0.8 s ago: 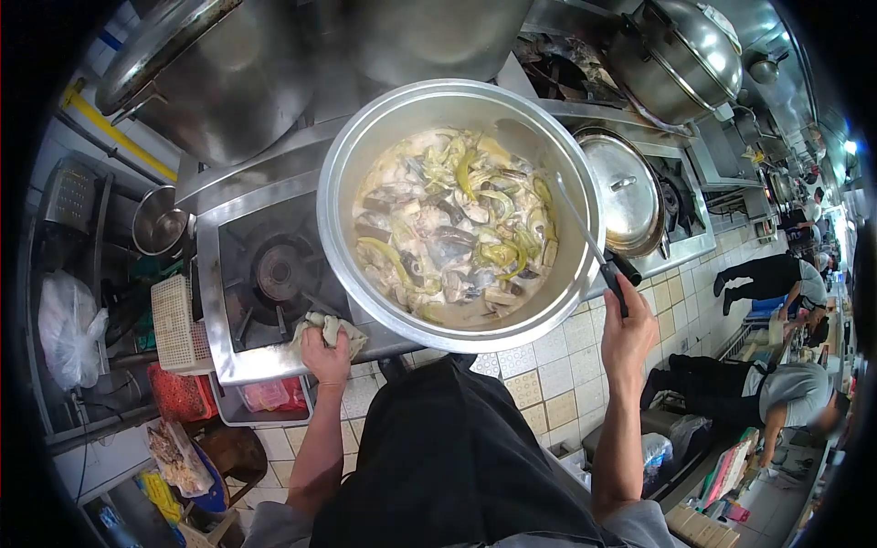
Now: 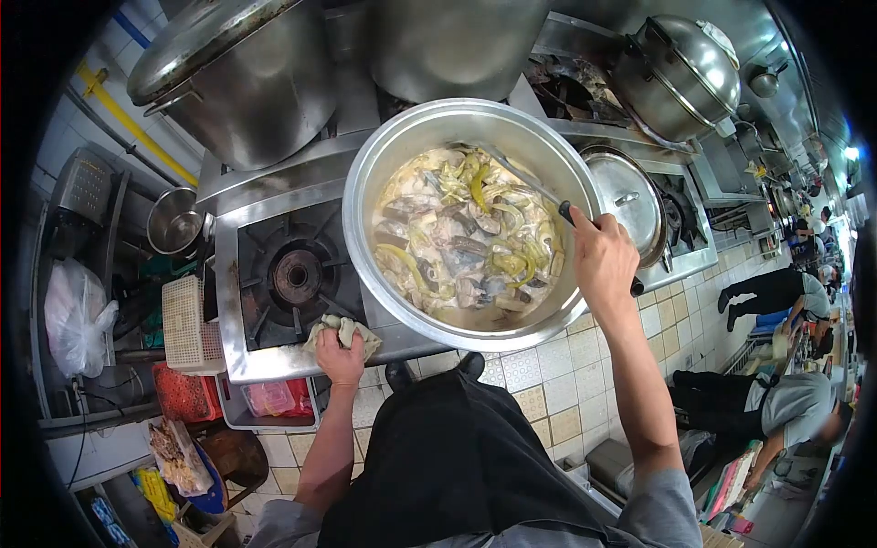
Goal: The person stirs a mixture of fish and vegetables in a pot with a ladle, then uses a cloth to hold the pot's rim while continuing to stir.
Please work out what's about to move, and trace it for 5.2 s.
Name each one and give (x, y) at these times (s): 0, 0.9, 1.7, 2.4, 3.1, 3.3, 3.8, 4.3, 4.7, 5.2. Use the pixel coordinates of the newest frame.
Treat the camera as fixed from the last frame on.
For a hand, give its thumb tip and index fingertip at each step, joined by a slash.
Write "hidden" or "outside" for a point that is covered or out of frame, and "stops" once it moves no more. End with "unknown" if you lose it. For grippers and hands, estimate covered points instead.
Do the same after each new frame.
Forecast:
long metal ladle with black handle: (515, 171) (479, 125) (497, 144) (575, 250) (547, 251) (544, 256) (579, 248) (599, 238) (571, 254) (571, 269)
right hand: (583, 234)/(578, 209) (529, 95)/(525, 88) (557, 150)/(548, 140) (590, 332)/(599, 294) (537, 331)/(551, 304) (536, 320)/(551, 298) (599, 290)/(601, 264) (639, 276)/(632, 254) (587, 320)/(592, 291) (584, 358)/(593, 322)

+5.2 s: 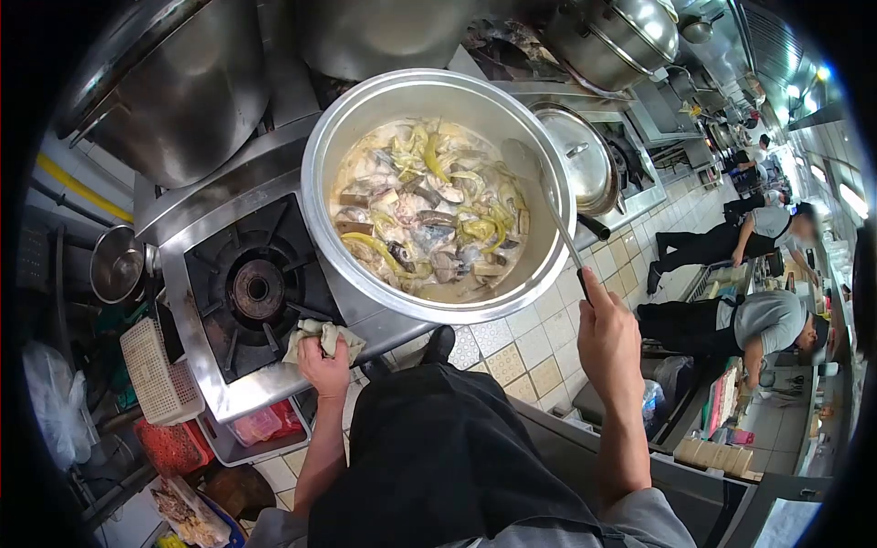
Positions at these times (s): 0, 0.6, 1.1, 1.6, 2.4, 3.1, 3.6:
long metal ladle with black handle: (558, 225) (634, 225) (600, 254) (592, 253) (588, 213) (498, 254) (489, 262)
right hand: (587, 307)/(588, 272) (726, 280)/(714, 240) (692, 280)/(672, 253) (668, 273)/(651, 257) (696, 275)/(684, 232) (544, 348)/(550, 323) (528, 350)/(539, 325)

